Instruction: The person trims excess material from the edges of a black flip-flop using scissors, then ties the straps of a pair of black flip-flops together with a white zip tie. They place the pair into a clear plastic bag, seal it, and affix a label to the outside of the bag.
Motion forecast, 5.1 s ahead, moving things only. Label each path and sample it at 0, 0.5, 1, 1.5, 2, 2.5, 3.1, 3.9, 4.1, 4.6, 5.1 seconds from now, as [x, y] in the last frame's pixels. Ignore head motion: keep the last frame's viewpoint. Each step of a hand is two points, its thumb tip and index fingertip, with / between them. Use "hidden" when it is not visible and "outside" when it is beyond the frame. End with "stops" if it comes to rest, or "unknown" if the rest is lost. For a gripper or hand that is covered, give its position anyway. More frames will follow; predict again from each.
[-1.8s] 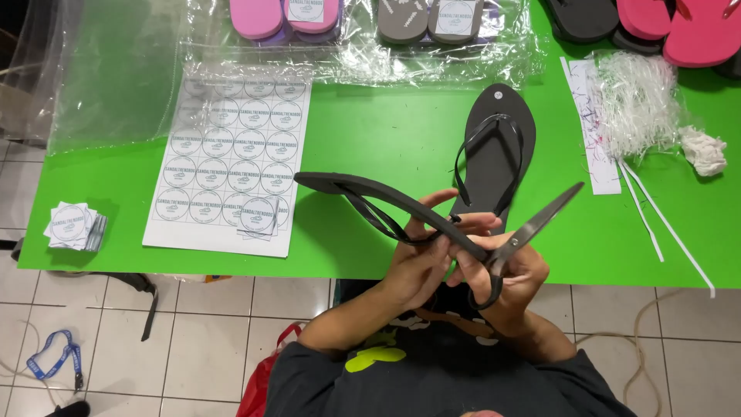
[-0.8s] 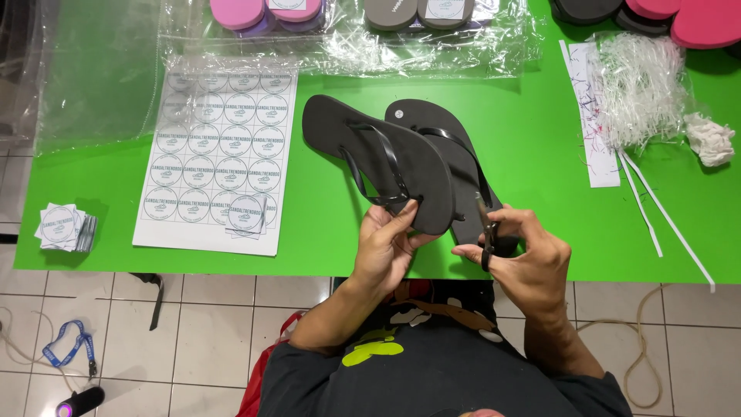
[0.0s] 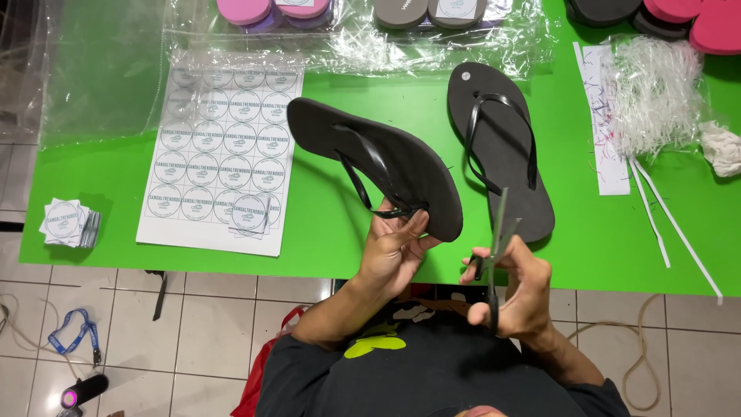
black flip-flop: [377, 160] [373, 148] [373, 150] [344, 176] [337, 181] [338, 180] [337, 181] [336, 182] [337, 180] [340, 179] [343, 176]
black-handled scissors: [494, 259] [466, 263] [460, 257] [467, 263] [466, 262] [467, 264] [471, 263] [477, 266] stops
left hand: [425, 218]/[418, 190] [422, 204]/[415, 176] [417, 206]/[416, 184] [416, 212]/[409, 194] [416, 216]/[394, 191] [417, 215]/[399, 191] [415, 216]/[395, 189] [416, 220]/[393, 190] [417, 221]/[395, 190] [417, 221]/[397, 196] [418, 223]/[405, 201]
right hand: [468, 317]/[476, 253] [436, 305]/[466, 270] [432, 295]/[467, 259] [438, 293]/[475, 262] [437, 291]/[474, 261] [437, 291]/[477, 265] [438, 302]/[480, 261] [444, 291]/[480, 261] [447, 302]/[482, 260] [448, 292]/[484, 267] [449, 301]/[483, 261]

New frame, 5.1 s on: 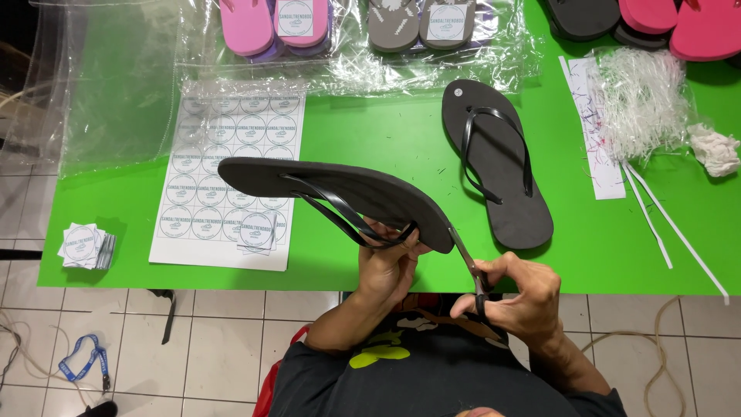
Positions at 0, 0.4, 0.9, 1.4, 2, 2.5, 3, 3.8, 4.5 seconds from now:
black flip-flop: [342, 192] [344, 191] [343, 201] [376, 214] [386, 223] [392, 227] [406, 231] [406, 267] [412, 270]
black-handled scissors: [475, 271] [479, 269] [479, 274] [497, 273] [478, 291] [494, 287] [483, 287] [476, 284] [470, 278]
left hand: [416, 234]/[402, 214] [417, 233]/[404, 218] [417, 242]/[403, 215] [436, 259]/[433, 238] [402, 238]/[406, 207] [401, 238]/[402, 221] [414, 245]/[416, 229] stops
right hand: [448, 309]/[480, 269] [454, 300]/[485, 271] [457, 310]/[485, 270] [464, 285]/[487, 267] [452, 296]/[470, 286] [466, 312]/[487, 277] [458, 321]/[468, 276] [450, 303]/[474, 272] [452, 294]/[486, 277]

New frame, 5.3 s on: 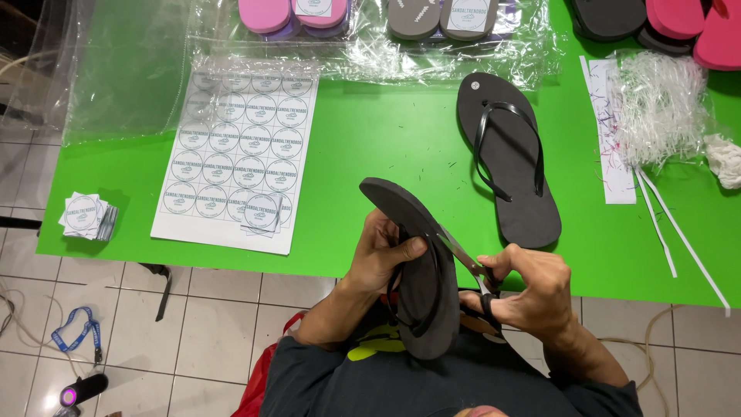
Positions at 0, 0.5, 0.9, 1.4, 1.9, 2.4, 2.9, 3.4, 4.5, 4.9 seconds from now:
black-handled scissors: [478, 272] [479, 269] [478, 267] [472, 267] [477, 260] [474, 263] [477, 262] [468, 267] [466, 260] [466, 259]
left hand: [428, 241]/[423, 215] [429, 241]/[423, 212] [414, 227]/[425, 220] [413, 230]/[406, 212] [415, 229]/[410, 208] [415, 229]/[409, 207] [403, 226]/[405, 207] [406, 227]/[392, 213] stops
right hand: [457, 288]/[483, 267] [459, 280]/[484, 268] [462, 287]/[487, 265] [456, 278]/[477, 261] [461, 271]/[486, 256] [457, 269]/[477, 256] [458, 283]/[484, 256] [455, 269]/[474, 258] [450, 262]/[476, 250] [450, 258]/[472, 250]

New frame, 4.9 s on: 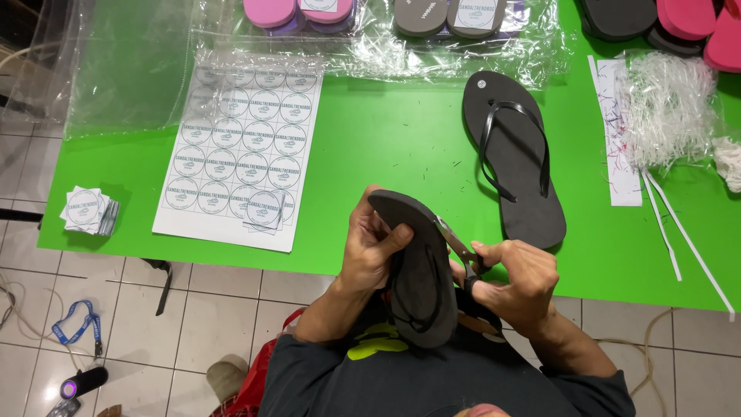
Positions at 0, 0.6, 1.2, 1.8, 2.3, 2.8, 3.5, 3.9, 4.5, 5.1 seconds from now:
black flip-flop: [419, 266] [414, 269] [408, 272] [400, 272] [393, 271] [387, 270] [383, 269] [383, 269] [379, 264] [377, 264]
black-handled scissors: [470, 259] [473, 262] [479, 265] [486, 262] [480, 270] [484, 272] stops
left hand: [414, 225]/[395, 215] [417, 227]/[400, 215] [416, 236]/[405, 221] [410, 236]/[404, 220] [410, 241]/[406, 224] [409, 245]/[408, 228] [409, 245]/[414, 228] [412, 246]/[417, 229] [413, 247]/[418, 235] [411, 251]/[418, 238]
right hand: [454, 258]/[476, 251] [453, 267]/[481, 256] [457, 276]/[488, 258] [465, 283]/[492, 261] [457, 291]/[487, 270] [462, 307]/[492, 275] [478, 311]/[503, 272] [477, 299]/[501, 267] [473, 307]/[506, 274] [475, 312]/[501, 271]

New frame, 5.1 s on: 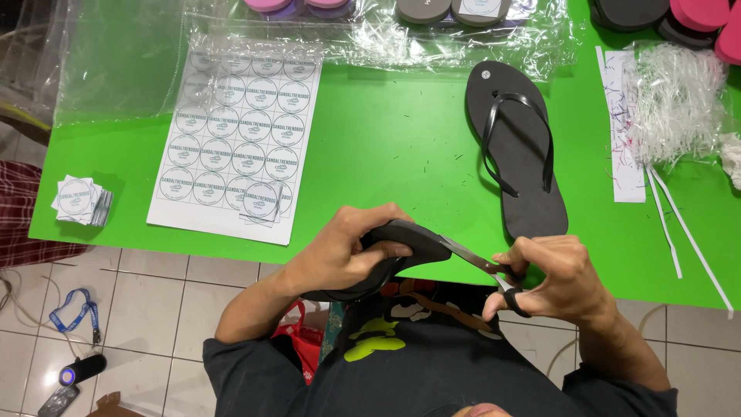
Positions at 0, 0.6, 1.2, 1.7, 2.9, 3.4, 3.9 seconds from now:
black flip-flop: [377, 262] [378, 262] [381, 259] [383, 258] [388, 250] stops
black-handled scissors: [492, 269] [496, 271] [504, 266] [503, 270] [509, 274] stops
left hand: [413, 249]/[420, 236] [415, 253]/[420, 241] [411, 252]/[423, 242] [415, 254]/[425, 248] stops
right hand: [476, 311]/[503, 269] [483, 316]/[505, 268] [488, 312]/[522, 271] [487, 316]/[532, 280] [494, 327]/[521, 272] [501, 322]/[528, 271] [498, 316]/[526, 276]

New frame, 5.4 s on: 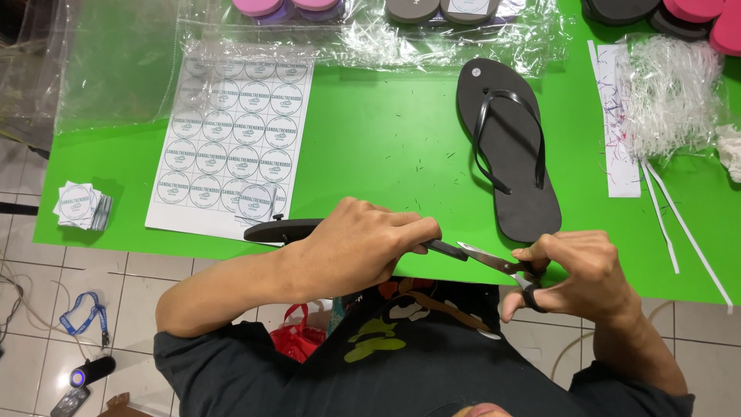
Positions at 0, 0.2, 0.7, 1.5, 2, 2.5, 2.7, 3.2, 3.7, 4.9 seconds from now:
black flip-flop: [357, 236] [357, 237] [359, 221] [339, 159] [376, 159] [392, 166] [405, 169] [412, 168] [429, 156] [429, 156]
black flip-flop with round sticker: [508, 148] [508, 148] [508, 148] [508, 148] [508, 148] [503, 153] [483, 170] [489, 165] stops
black-handled scissors: [512, 269] [509, 269] [566, 216] [593, 182] [583, 184] stops
left hand: [406, 234]/[418, 242] [404, 235]/[419, 241] [386, 211]/[417, 211] [270, 174]/[259, 139] [335, 238]/[324, 222] [413, 269]/[384, 230] [428, 275]/[395, 233] [426, 290]/[402, 237] [414, 265]/[399, 229] [497, 212]/[523, 200]
right hand: [496, 310]/[532, 270] [494, 312]/[525, 266] [564, 243]/[571, 208] [578, 212]/[612, 184] [582, 223]/[613, 198] [524, 159]/[520, 126] [499, 184]/[497, 155] [684, 161]/[693, 171] [683, 173]/[691, 176] [720, 229]/[730, 229]

